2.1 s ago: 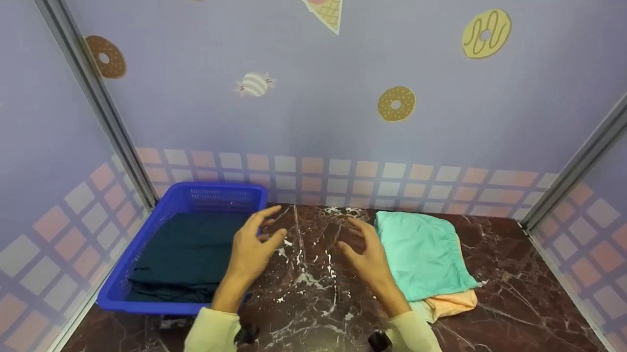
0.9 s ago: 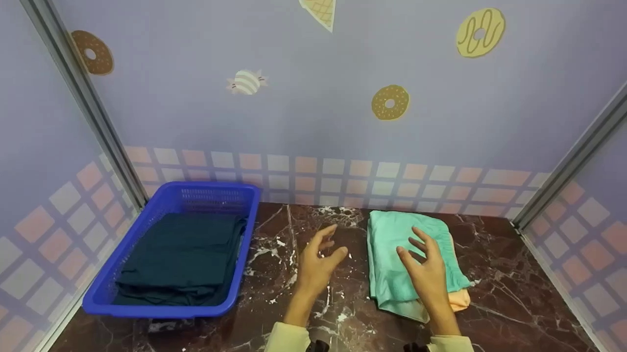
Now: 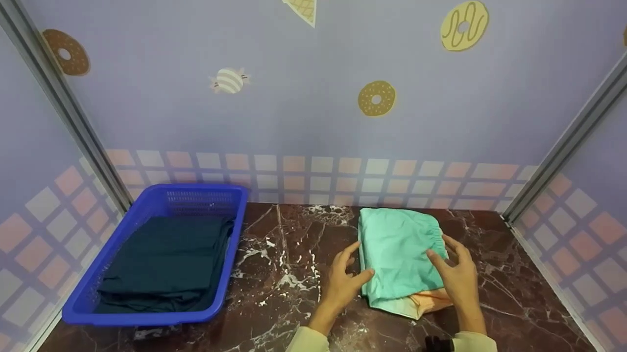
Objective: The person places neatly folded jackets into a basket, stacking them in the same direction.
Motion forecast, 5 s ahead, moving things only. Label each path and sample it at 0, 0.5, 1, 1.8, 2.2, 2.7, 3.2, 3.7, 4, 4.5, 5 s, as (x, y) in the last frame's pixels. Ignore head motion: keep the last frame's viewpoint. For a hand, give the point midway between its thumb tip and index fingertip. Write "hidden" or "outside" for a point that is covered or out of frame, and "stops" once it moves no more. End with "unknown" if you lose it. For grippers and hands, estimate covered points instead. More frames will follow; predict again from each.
stack of folded mint green and peach clothes: (405, 257) (404, 257) (386, 259) (378, 277) (380, 280) (380, 281) (376, 282) (372, 277) (373, 276) (374, 279) (371, 284)
left hand: (362, 251) (361, 256) (349, 252) (339, 251) (342, 249) (341, 251) (340, 257) (332, 245) (332, 245) (331, 250) (327, 257)
right hand: (432, 239) (436, 251) (422, 251) (408, 252) (408, 250) (405, 250) (399, 255) (401, 251) (402, 250) (404, 248) (399, 256)

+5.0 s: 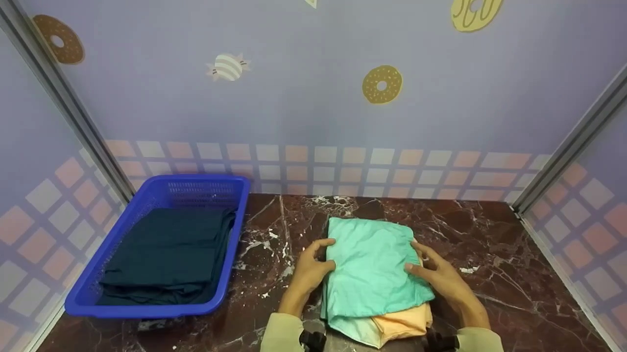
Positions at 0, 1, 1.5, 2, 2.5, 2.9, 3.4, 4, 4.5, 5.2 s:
stack of folded mint green and peach clothes: (375, 277) (377, 272) (377, 277) (376, 276) (372, 272) (361, 267) (337, 252) (311, 245) (293, 238) (227, 213)
left hand: (331, 249) (334, 240) (333, 246) (332, 245) (330, 240) (320, 236) (291, 223) (265, 212) (246, 204) (181, 170)
right hand: (405, 248) (407, 240) (405, 242) (401, 246) (399, 243) (388, 235) (367, 219) (345, 211) (329, 204) (274, 185)

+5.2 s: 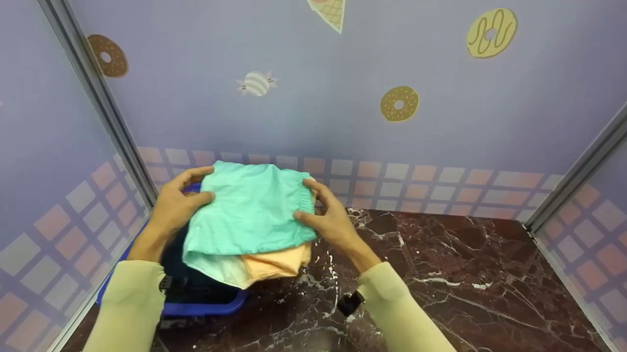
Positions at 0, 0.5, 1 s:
stack of folded mint green and peach clothes: (252, 219) (205, 226) hidden
left hand: (212, 177) (170, 184) unknown
right hand: (296, 194) (253, 207) unknown

